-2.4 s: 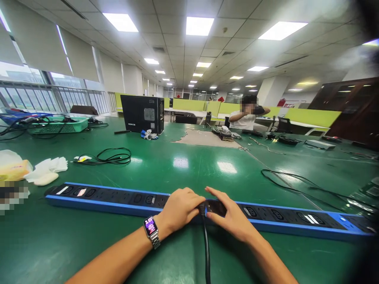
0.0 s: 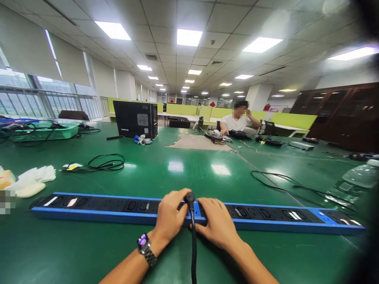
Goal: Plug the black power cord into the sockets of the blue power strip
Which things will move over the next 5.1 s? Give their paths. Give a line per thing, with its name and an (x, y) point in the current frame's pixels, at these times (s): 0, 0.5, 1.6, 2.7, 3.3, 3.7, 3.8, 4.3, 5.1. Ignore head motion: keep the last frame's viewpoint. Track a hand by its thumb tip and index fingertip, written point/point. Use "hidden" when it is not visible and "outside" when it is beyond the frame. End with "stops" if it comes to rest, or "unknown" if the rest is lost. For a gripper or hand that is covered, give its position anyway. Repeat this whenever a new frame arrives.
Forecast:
black power cord with plug: (190, 200) (156, 205) (197, 206) (158, 205) (177, 198) (197, 206) (195, 210) (186, 200) (155, 206)
left hand: (179, 202)/(186, 191) (153, 208)/(160, 196) (190, 226)/(189, 197) (154, 209)/(162, 199) (151, 219)/(156, 190) (154, 218)/(157, 192) (157, 215)/(159, 194) (185, 202)/(187, 191) (158, 210)/(160, 201)
right hand: (194, 224)/(195, 202) (154, 217)/(156, 193) (194, 207)/(195, 209) (175, 214)/(177, 194) (177, 203)/(174, 191) (194, 209)/(190, 200) (194, 212)/(188, 202) (193, 219)/(192, 196) (193, 217)/(193, 202)

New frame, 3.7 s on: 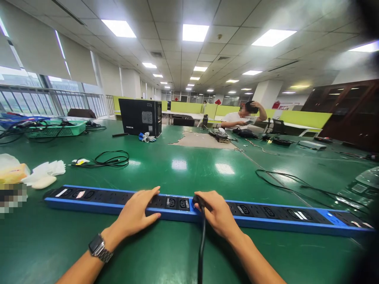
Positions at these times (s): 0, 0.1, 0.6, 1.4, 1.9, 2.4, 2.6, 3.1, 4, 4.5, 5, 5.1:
black power cord with plug: (199, 202) (197, 206) (188, 195) (158, 201) (160, 200) (199, 203) (196, 204) (200, 206) (156, 201) (179, 197) (198, 197) (196, 199)
left hand: (157, 211)/(160, 187) (159, 209)/(161, 189) (187, 197)/(189, 187) (161, 204)/(163, 196) (155, 210)/(162, 183) (159, 213)/(163, 185) (161, 209)/(163, 189) (194, 208)/(204, 198) (155, 202)/(161, 194) (156, 213)/(157, 183) (158, 209)/(159, 186) (158, 209)/(159, 186)
right hand: (196, 205)/(192, 196) (196, 208)/(190, 198) (195, 215)/(194, 192) (194, 213)/(195, 198) (163, 200)/(160, 190) (196, 206)/(193, 198) (196, 207)/(192, 198) (200, 214)/(200, 194) (162, 214)/(165, 190) (177, 199)/(176, 188) (194, 201)/(192, 192) (193, 202)/(192, 193)

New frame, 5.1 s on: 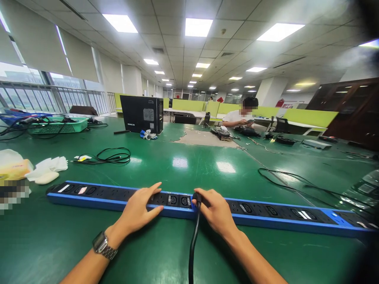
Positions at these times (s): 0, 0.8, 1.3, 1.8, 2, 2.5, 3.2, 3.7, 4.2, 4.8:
black power cord with plug: (198, 198) (175, 187) (160, 199) (158, 198) (188, 189) (202, 198) (199, 201) (200, 202) (159, 197) (182, 193)
left hand: (160, 206)/(161, 184) (174, 190)/(176, 180) (162, 201)/(165, 191) (155, 207)/(160, 179) (159, 210)/(159, 179) (159, 208)/(161, 180) (165, 208)/(165, 184) (193, 201)/(204, 191) (160, 200)/(163, 191) (161, 213)/(161, 177)
right hand: (195, 200)/(194, 191) (195, 216)/(199, 194) (195, 214)/(199, 194) (159, 198)/(154, 188) (184, 192)/(183, 182) (197, 201)/(195, 192) (195, 203)/(192, 195) (196, 214)/(197, 193) (192, 213)/(195, 192) (186, 199)/(180, 189)

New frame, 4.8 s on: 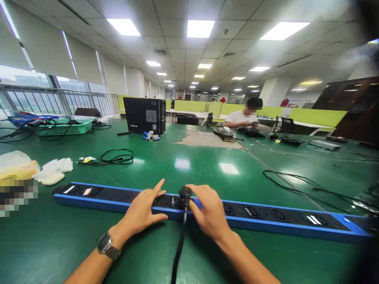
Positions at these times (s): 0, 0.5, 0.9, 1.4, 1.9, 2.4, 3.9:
black power cord with plug: (186, 195) (203, 204) (198, 198) (164, 199) (180, 195) (203, 204) (163, 201)
left hand: (165, 214)/(164, 179) (173, 213)/(175, 188) (191, 199)/(200, 189) (163, 201)/(168, 193) (163, 211)/(165, 181) (184, 210)/(185, 191) (157, 205)/(166, 193)
right hand: (190, 201)/(184, 190) (206, 209)/(200, 196) (202, 219)/(203, 190) (193, 206)/(193, 195) (181, 200)/(178, 189) (200, 213)/(200, 190) (162, 208)/(161, 190)

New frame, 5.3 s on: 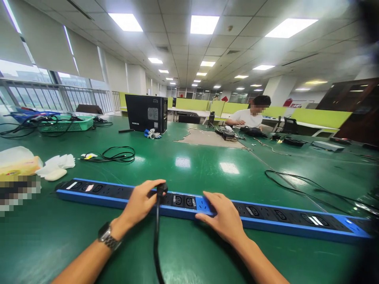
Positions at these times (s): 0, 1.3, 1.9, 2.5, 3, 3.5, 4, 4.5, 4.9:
black power cord with plug: (161, 190) (204, 203) (204, 203) (164, 194) (165, 200) (166, 198) (209, 200) (204, 204) (183, 189)
left hand: (164, 194)/(170, 184) (180, 208)/(182, 188) (197, 206)/(205, 191) (161, 196)/(166, 187) (161, 200)/(168, 192) (160, 206)/(164, 189) (164, 204)/(165, 184) (197, 210)/(201, 194) (185, 191)/(186, 182)
right hand: (198, 213)/(202, 193) (203, 209)/(200, 197) (201, 217)/(204, 190) (199, 216)/(203, 190) (181, 209)/(180, 190) (170, 200)/(165, 193) (214, 204)/(207, 193) (211, 212)/(205, 197) (209, 210)/(215, 188)

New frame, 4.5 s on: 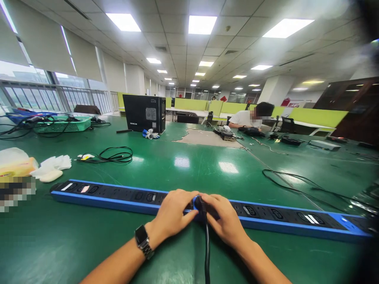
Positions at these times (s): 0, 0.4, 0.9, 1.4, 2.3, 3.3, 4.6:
black power cord with plug: (200, 204) (180, 190) (161, 200) (187, 194) (188, 196) (192, 196) (162, 200)
left hand: (193, 210)/(198, 194) (181, 192)/(182, 182) (165, 203)/(166, 189) (162, 212)/(162, 178) (182, 198)/(190, 188) (162, 212)/(163, 179) (162, 202)/(167, 194)
right hand: (207, 212)/(201, 198) (205, 210)/(211, 188) (197, 206)/(197, 193) (188, 199)/(184, 189) (197, 218)/(202, 188) (191, 200)/(188, 190) (193, 209)/(196, 192)

